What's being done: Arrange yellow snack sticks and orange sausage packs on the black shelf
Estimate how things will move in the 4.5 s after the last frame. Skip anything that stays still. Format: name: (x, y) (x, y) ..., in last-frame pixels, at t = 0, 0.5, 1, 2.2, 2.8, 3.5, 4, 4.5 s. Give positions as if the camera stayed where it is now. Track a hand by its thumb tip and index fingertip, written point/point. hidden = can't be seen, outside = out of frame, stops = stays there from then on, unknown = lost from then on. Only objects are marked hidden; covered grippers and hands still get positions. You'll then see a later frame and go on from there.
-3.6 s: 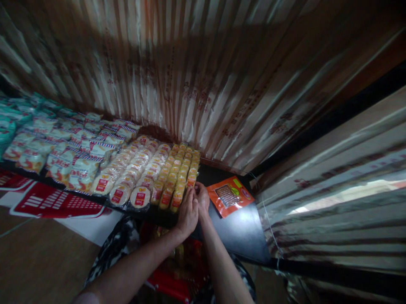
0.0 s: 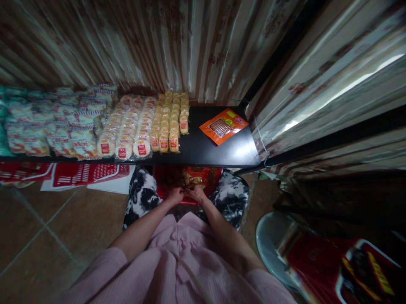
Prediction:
left hand: (182, 195)/(185, 192) (182, 182)/(182, 181) (183, 181)/(181, 179) (178, 185)/(178, 176) (178, 192)/(178, 184) (185, 184)/(186, 186) (187, 185)/(188, 184) (186, 184)/(189, 179)
right hand: (188, 189)/(186, 190) (189, 188)/(186, 187) (185, 195)/(179, 194) (186, 190)/(187, 185) (192, 189)/(192, 183) (200, 183)/(199, 172) (197, 180)/(198, 171) (194, 179)/(193, 173)

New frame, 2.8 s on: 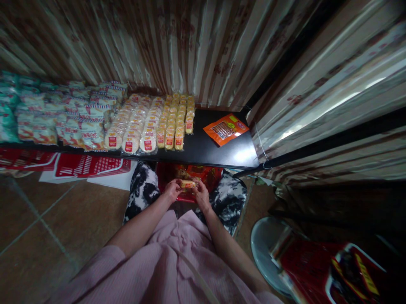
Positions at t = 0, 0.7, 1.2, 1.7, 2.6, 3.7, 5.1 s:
yellow snack stick pack: (187, 184) (194, 181) (194, 181) (190, 175) (193, 160) (195, 140) (190, 131)
left hand: (179, 189)/(180, 181) (188, 181)/(188, 182) (190, 182)/(190, 181) (189, 181)/(191, 176) (188, 165)/(189, 163) (195, 154)/(195, 143) (196, 143)/(193, 134)
right hand: (193, 187)/(193, 182) (201, 181)/(201, 171) (199, 177)/(200, 170) (197, 176)/(196, 170) (197, 164)/(197, 160) (196, 144)/(197, 140) (193, 134)/(193, 130)

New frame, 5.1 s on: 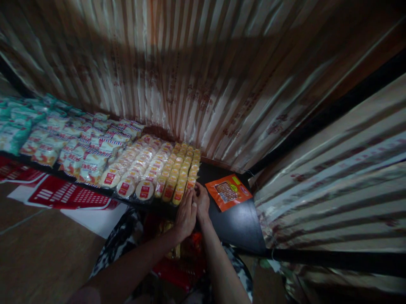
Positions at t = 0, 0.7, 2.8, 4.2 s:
left hand: (194, 205)/(194, 191) (194, 205)/(194, 193) (193, 207)/(193, 195) (194, 210)/(196, 199)
right hand: (193, 189)/(194, 183) (195, 190)/(195, 186) (208, 164)/(202, 160) (216, 201)/(205, 193)

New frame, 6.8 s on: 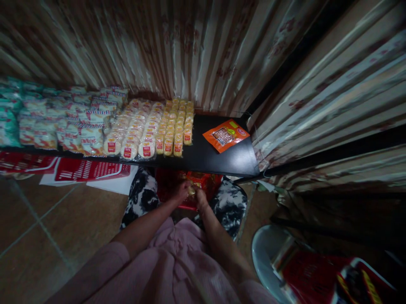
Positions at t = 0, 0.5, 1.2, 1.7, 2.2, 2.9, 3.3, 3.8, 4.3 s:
left hand: (189, 190)/(192, 184) (186, 189)/(191, 180) (189, 192)/(195, 181) (188, 191)/(193, 183) (189, 192)/(192, 187) (190, 193)/(190, 192) (188, 190)/(188, 193) (186, 184)/(185, 188) (191, 184)/(189, 187)

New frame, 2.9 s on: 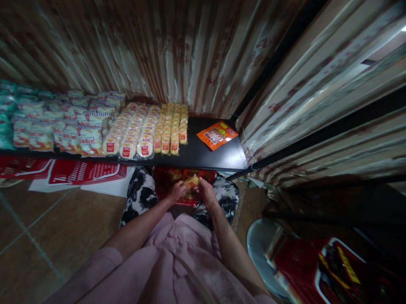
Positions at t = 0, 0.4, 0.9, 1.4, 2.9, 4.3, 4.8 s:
yellow snack stick pack: (191, 182) (191, 183) (187, 184) (187, 183) (191, 165) (186, 144) (185, 141)
left hand: (187, 188)/(187, 188) (185, 185)/(186, 188) (183, 180)/(182, 184) (188, 179)/(186, 183) (188, 167)/(187, 168) (182, 162)/(187, 152) (181, 157)/(186, 148)
right hand: (199, 178)/(197, 182) (199, 180)/(198, 176) (200, 179)/(194, 185) (189, 187)/(187, 186) (193, 169)/(192, 166) (188, 148)/(188, 146) (187, 146)/(187, 142)

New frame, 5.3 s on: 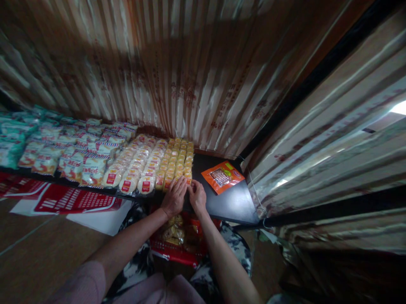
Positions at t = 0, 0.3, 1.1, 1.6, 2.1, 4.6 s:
left hand: (183, 194)/(189, 185) (182, 195)/(190, 185) (185, 197)/(191, 185) (186, 197)/(191, 185) (182, 193)/(186, 179) (198, 190)/(202, 184)
right hand: (190, 185)/(190, 182) (195, 182)/(194, 179) (195, 175)/(195, 169) (192, 174)/(192, 168) (194, 170)/(195, 165) (215, 176)/(211, 173)

